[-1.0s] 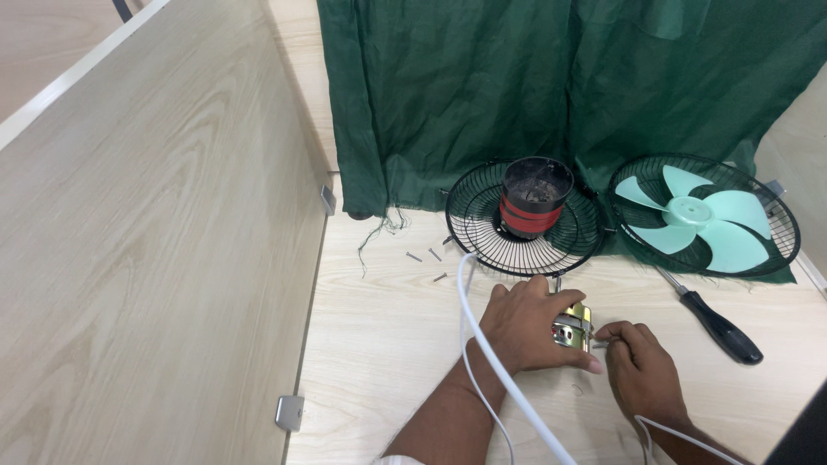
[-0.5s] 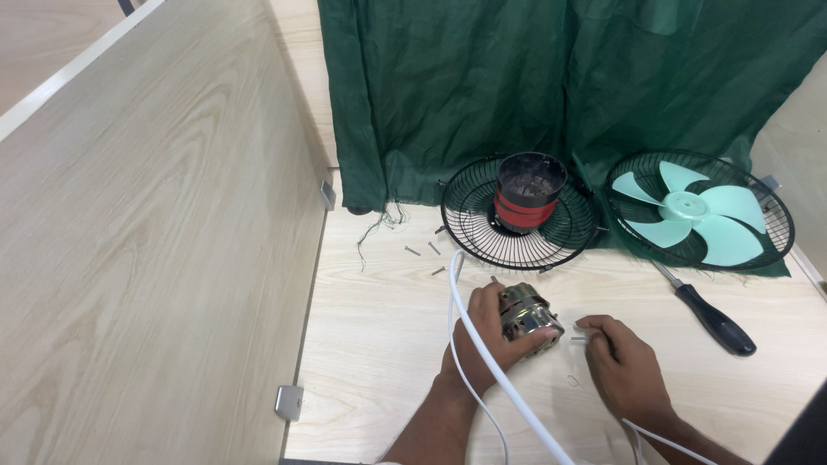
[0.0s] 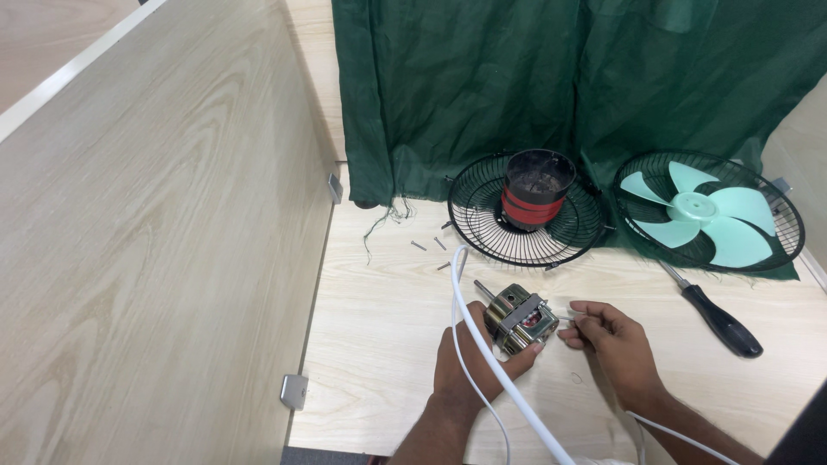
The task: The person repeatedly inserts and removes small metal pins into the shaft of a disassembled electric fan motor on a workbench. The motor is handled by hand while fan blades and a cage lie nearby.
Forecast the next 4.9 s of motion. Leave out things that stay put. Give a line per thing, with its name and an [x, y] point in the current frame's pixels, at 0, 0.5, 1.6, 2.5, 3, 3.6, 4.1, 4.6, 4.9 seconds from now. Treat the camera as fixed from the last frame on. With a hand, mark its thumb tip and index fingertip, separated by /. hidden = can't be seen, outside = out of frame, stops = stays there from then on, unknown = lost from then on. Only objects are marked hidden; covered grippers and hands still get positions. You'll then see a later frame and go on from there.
metal fan motor: [519, 319] [513, 315] [507, 300] [517, 303] [550, 310] [563, 311] [563, 325] [546, 317] [546, 319]
small metal pin: [565, 319] [563, 322] [537, 298] hidden hidden hidden hidden hidden hidden
left hand: [540, 352]/[497, 329] [503, 317]/[486, 318] [483, 303]/[492, 308] [519, 314]/[502, 306] [530, 357]/[510, 312] [475, 276]/[464, 256] [536, 285]/[535, 281] [520, 283]/[515, 291] [533, 282]/[531, 279]
right hand: [585, 316]/[573, 310] [584, 321]/[573, 313] [547, 300]/[546, 302] [572, 276]/[533, 311] [550, 297]/[559, 284] [552, 333]/[559, 280] [584, 351]/[562, 287] [562, 298]/[550, 284] [546, 287]/[539, 263]

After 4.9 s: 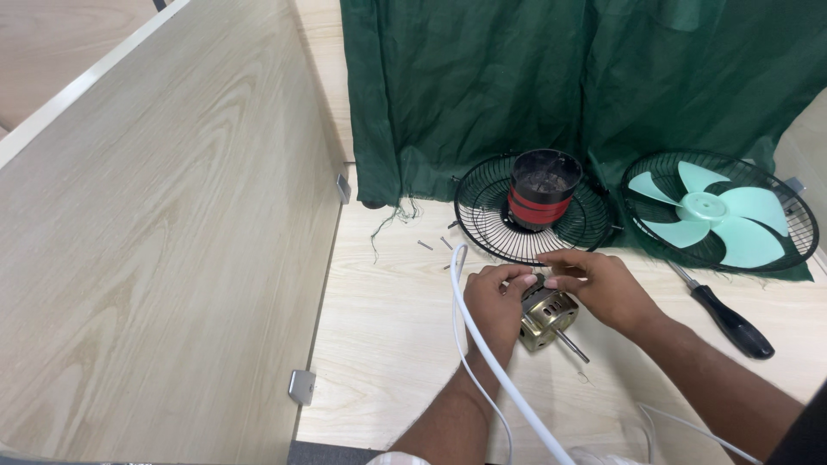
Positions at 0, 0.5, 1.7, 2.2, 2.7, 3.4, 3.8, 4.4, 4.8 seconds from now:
left hand: [532, 277]/[531, 274] [532, 266]/[519, 249] [544, 331]/[545, 290] [553, 322]/[544, 291] [545, 330]/[552, 288] [554, 332]/[549, 283] stops
right hand: [546, 282]/[539, 259] [555, 319]/[528, 263] [585, 297]/[579, 294] [577, 300]/[571, 299] [573, 304]/[568, 301] [570, 302]/[567, 301] [574, 300]/[570, 299] stops

